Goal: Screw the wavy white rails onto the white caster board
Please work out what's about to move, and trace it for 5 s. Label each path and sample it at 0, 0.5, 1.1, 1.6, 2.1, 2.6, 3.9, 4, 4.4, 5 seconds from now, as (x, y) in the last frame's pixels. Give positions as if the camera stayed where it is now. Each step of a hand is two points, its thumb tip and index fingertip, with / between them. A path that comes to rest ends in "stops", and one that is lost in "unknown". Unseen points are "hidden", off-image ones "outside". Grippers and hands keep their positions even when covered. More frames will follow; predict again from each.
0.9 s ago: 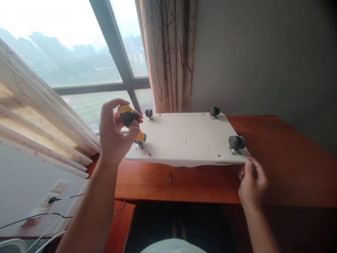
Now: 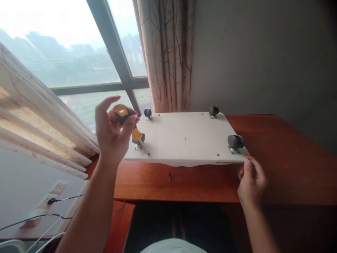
left hand: (137, 121)/(121, 101) (129, 116)/(122, 100) (130, 120)/(123, 101) (134, 122)/(124, 101) (137, 121)/(126, 102) (127, 119)/(118, 102) (140, 124)/(122, 105) (136, 122)/(121, 102) (139, 125)/(123, 106) (134, 121)/(123, 104)

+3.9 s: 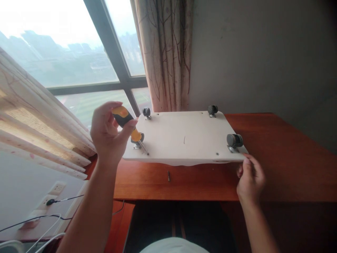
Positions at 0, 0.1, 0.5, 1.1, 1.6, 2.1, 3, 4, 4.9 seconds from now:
left hand: (139, 124)/(120, 104) (135, 121)/(119, 102) (138, 125)/(121, 105) (132, 121)/(121, 104) (133, 121)/(120, 103) (135, 124)/(125, 105) (135, 120)/(128, 105) (138, 121)/(124, 101) (126, 118)/(124, 102)

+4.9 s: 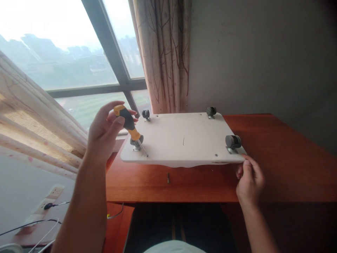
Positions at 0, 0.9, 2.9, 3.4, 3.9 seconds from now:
yellow and black screwdriver: (131, 128) (132, 129) (143, 95) (146, 94) (147, 94)
small dark screw: (168, 179) hidden (152, 116) (155, 116) (156, 115)
left hand: (125, 121)/(123, 105) (136, 126)/(128, 107) (144, 89)/(137, 77) (148, 89)/(141, 77) (149, 90)/(142, 77)
right hand: (247, 161)/(242, 157) (169, 186)/(165, 184) (223, 121)/(221, 118) (249, 148)/(247, 147) unknown

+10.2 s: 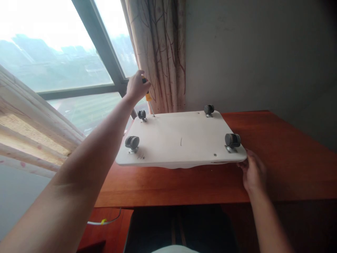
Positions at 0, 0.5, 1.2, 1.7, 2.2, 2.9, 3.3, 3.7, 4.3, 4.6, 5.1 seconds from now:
left hand: (149, 84)/(148, 72) (150, 85)/(148, 76) (148, 87)/(147, 78) (149, 88)/(147, 76) (149, 87)/(148, 76) (149, 88)/(146, 79) (152, 88)/(145, 83) (149, 88)/(147, 76) (151, 87)/(149, 81) (151, 85)/(149, 78) (152, 88)/(144, 82)

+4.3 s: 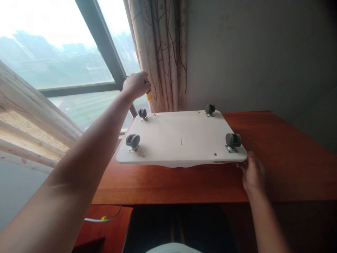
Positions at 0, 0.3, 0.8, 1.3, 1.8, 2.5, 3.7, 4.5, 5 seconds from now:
yellow and black screwdriver: (148, 92) (149, 92) (147, 93) (149, 92) (147, 92) (145, 93) (172, 116) (277, 147) (247, 131)
left hand: (152, 86)/(151, 79) (153, 84)/(150, 77) (153, 87)/(145, 80) (154, 85)/(146, 81) (151, 84)/(143, 77) (147, 84)/(140, 78) (169, 123)/(155, 116) (137, 164)/(134, 155) (126, 132)/(127, 136)
right hand: (250, 153)/(243, 157) (248, 153)/(243, 155) (249, 153)/(242, 156) (249, 153)/(242, 157) (249, 153)/(242, 157) (249, 153)/(241, 156) (224, 166)/(215, 155) (268, 150)/(264, 148) (236, 130)/(241, 133)

